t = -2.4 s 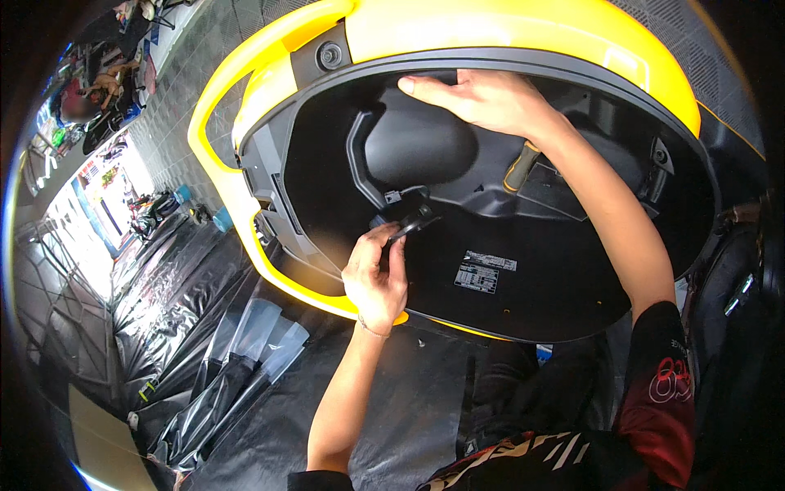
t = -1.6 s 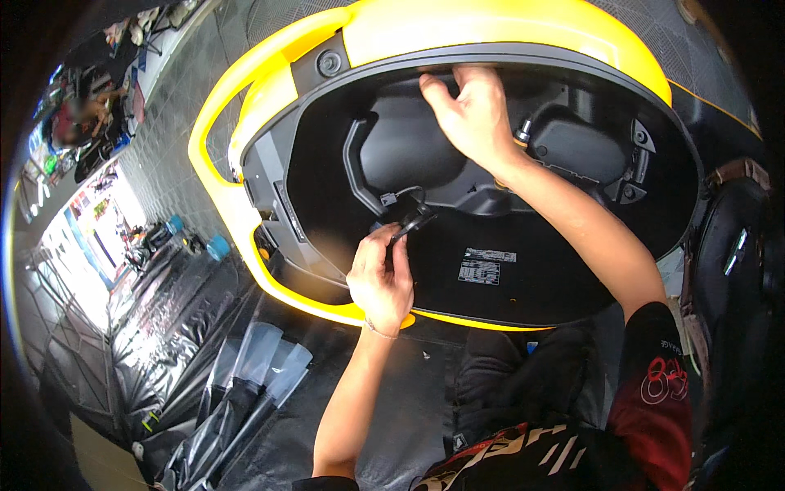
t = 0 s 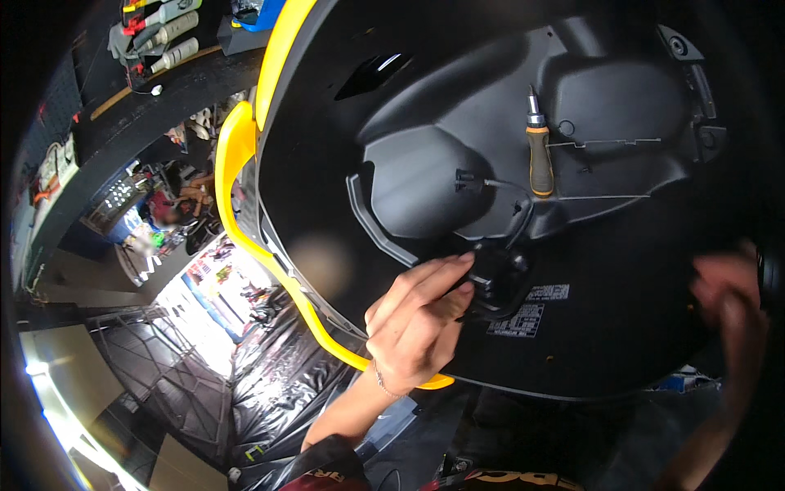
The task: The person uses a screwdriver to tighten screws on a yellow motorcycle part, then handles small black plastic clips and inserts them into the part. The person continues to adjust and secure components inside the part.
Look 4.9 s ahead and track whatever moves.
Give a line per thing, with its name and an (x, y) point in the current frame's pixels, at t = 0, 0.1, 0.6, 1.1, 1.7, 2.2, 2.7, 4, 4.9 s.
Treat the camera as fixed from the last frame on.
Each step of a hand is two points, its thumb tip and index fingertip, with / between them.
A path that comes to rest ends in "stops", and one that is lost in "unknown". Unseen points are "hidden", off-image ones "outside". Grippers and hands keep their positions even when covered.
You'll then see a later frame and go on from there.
black plastic cover with cable and connector: (497, 276) (518, 259) (571, 210) (572, 199) (491, 150) (427, 120) (444, 120) (533, 170) (437, 116)
left hand: (464, 287)/(457, 294) (477, 270)/(466, 280) (464, 162)/(439, 99) (416, 58)/(429, 62) (425, 68)/(413, 63) (385, 130)/(374, 102) (405, 191)/(396, 172) (369, 120)/(358, 66) (299, 202)/(224, 197)
right hand: (743, 313)/(728, 237) (626, 216)/(621, 162) (537, 113)/(537, 125) (508, 106)/(519, 119) (460, 84)/(452, 69) (413, 74)/(424, 69) (402, 69)/(421, 64) (519, 148)/(523, 132) (401, 57)/(412, 41)

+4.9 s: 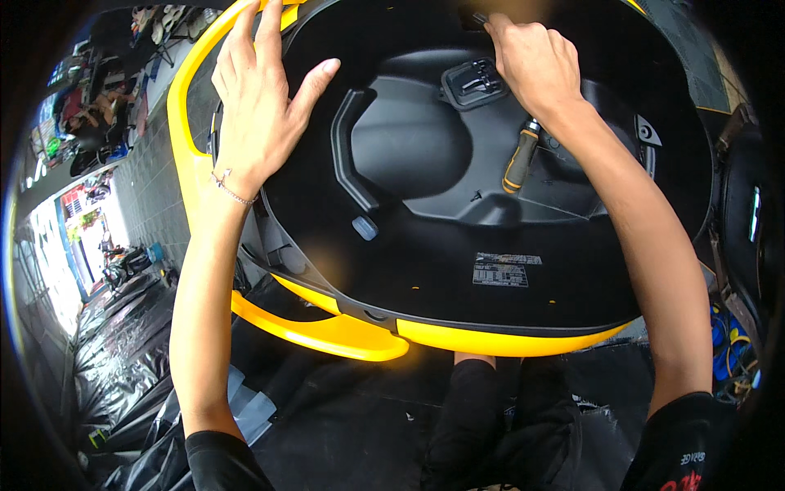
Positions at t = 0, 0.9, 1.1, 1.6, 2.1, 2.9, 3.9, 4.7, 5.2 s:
black plastic cover with cable and connector: (473, 83) (479, 88) hidden hidden hidden (496, 74) (477, 63) (473, 68) (471, 52)
left hand: (321, 68)/(264, 0) (352, 64)/outside (347, 66)/outside (348, 72)/(335, 2) (341, 73)/outside (332, 80)/(283, 5) (350, 79)/(295, 1) (349, 82)/(292, 5) (348, 82)/(291, 8)
right hand: (490, 28)/(499, 26) (494, 25)/(491, 16) (485, 25)/(479, 14) (478, 30)/(474, 23) (481, 32)/(478, 31) (526, 80)/(517, 66) (513, 59)/(488, 55) (500, 60)/(486, 63) (481, 58)/(485, 66)

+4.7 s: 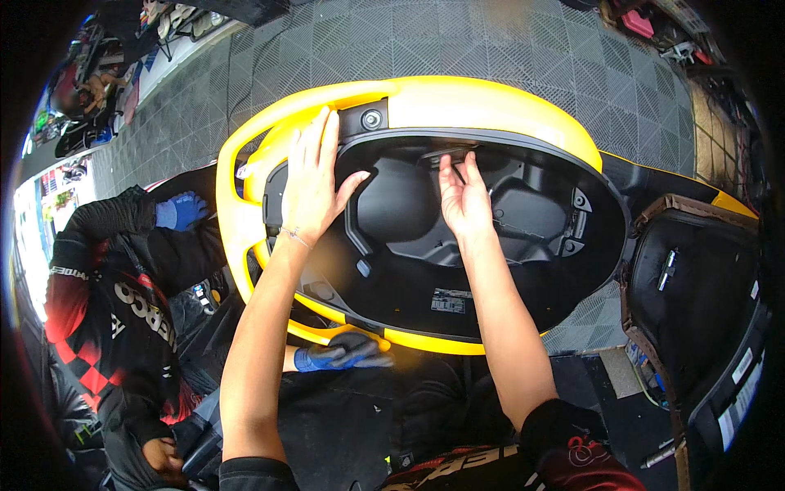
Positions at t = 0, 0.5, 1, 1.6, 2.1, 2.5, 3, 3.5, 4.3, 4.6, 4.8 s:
black plastic cover with cable and connector: (449, 156) (449, 152) (460, 157) (465, 147) (464, 144) (468, 147) (473, 149) (462, 145) (461, 152) stops
left hand: (363, 175)/(331, 114) (362, 174)/(330, 115) (364, 174)/(332, 114) (363, 175)/(333, 118) (365, 172)/(332, 114) (378, 184)/(367, 140) (441, 150)/(432, 146) (454, 150)/(419, 149) (447, 165)/(425, 158) (454, 196)/(450, 189) (470, 206)/(460, 186)
right hand: (470, 154)/(459, 151) (454, 161)/(457, 162) (458, 163)/(465, 161) (499, 150)/(453, 145) (493, 146)/(461, 145) (496, 147)/(466, 148) (483, 150)/(460, 153) (493, 171)/(484, 179) (444, 259)/(443, 254) (480, 209)/(479, 208) (479, 201)/(475, 202)

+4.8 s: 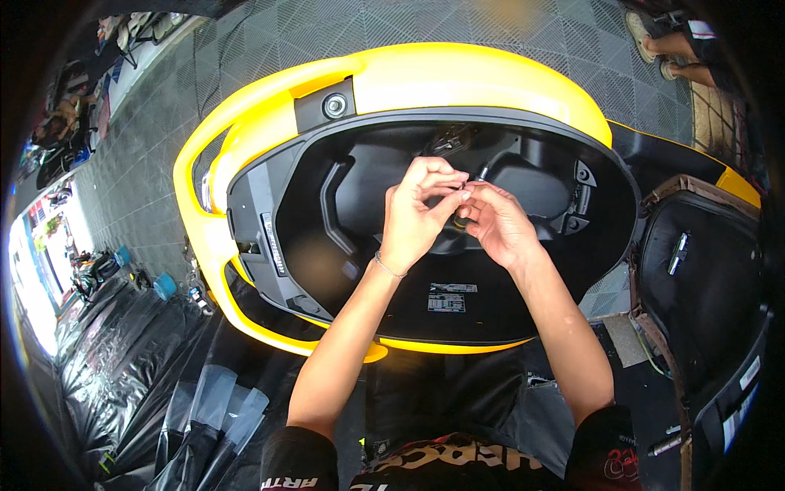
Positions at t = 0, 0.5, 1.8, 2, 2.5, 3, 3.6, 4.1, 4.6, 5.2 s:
small black plastic clip: (466, 187) (472, 200) (486, 155) (486, 157) (473, 144) (472, 135) (464, 132) stops
left hand: (462, 194)/(450, 172) (471, 210)/(448, 190) (447, 164)/(429, 142) (456, 154)/(432, 136) (436, 131)/(453, 137) (425, 126)/(463, 139) (421, 125)/(452, 131) (421, 126)/(448, 131) (418, 125)/(444, 128) (422, 128)/(453, 136)
right hand: (472, 187)/(467, 188) (482, 200)/(477, 197) (494, 164)/(489, 151) (492, 165)/(488, 153) (474, 154)/(494, 149) (473, 145)/(495, 141) (470, 139)/(494, 140) (465, 138)/(490, 140) (465, 142)/(486, 142) (464, 141)/(468, 135)

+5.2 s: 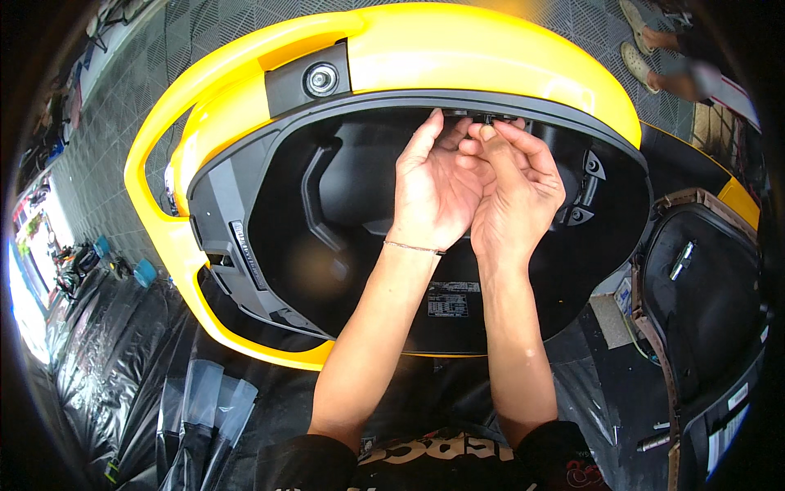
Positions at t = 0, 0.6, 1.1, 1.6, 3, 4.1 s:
left hand: (433, 109)/(473, 122) (434, 111)/(487, 129) (423, 108)/(475, 128) (426, 112)/(476, 132) (431, 107)/(501, 106) (483, 207)/(473, 202)
right hand: (489, 131)/(494, 124) (496, 137)/(527, 138) (489, 129)/(527, 134) (491, 128)/(522, 132) (495, 118)/(518, 128) (556, 215)/(555, 209)

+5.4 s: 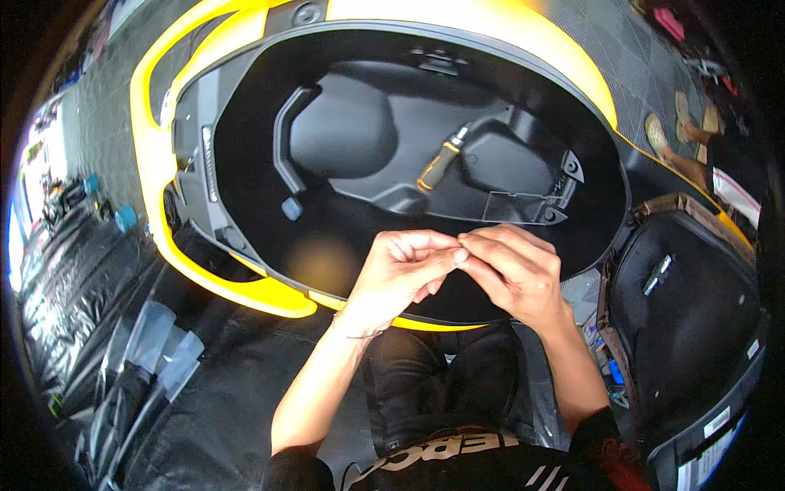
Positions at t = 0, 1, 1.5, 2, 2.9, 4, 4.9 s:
small black plastic clip: (460, 245) (424, 188) hidden hidden hidden hidden hidden
left hand: (461, 254)/(464, 252) (405, 186)/(399, 184) (287, 221)/(286, 192) (298, 210)/(298, 190) (430, 81)/(441, 69) (458, 99)/(466, 92) (541, 198)/(549, 194)
right hand: (463, 263)/(467, 243) (438, 195)/(437, 193) (472, 84)/(463, 83) (463, 77)/(456, 77) (457, 80)/(454, 82) (502, 105)/(507, 101) (561, 331)/(538, 343)

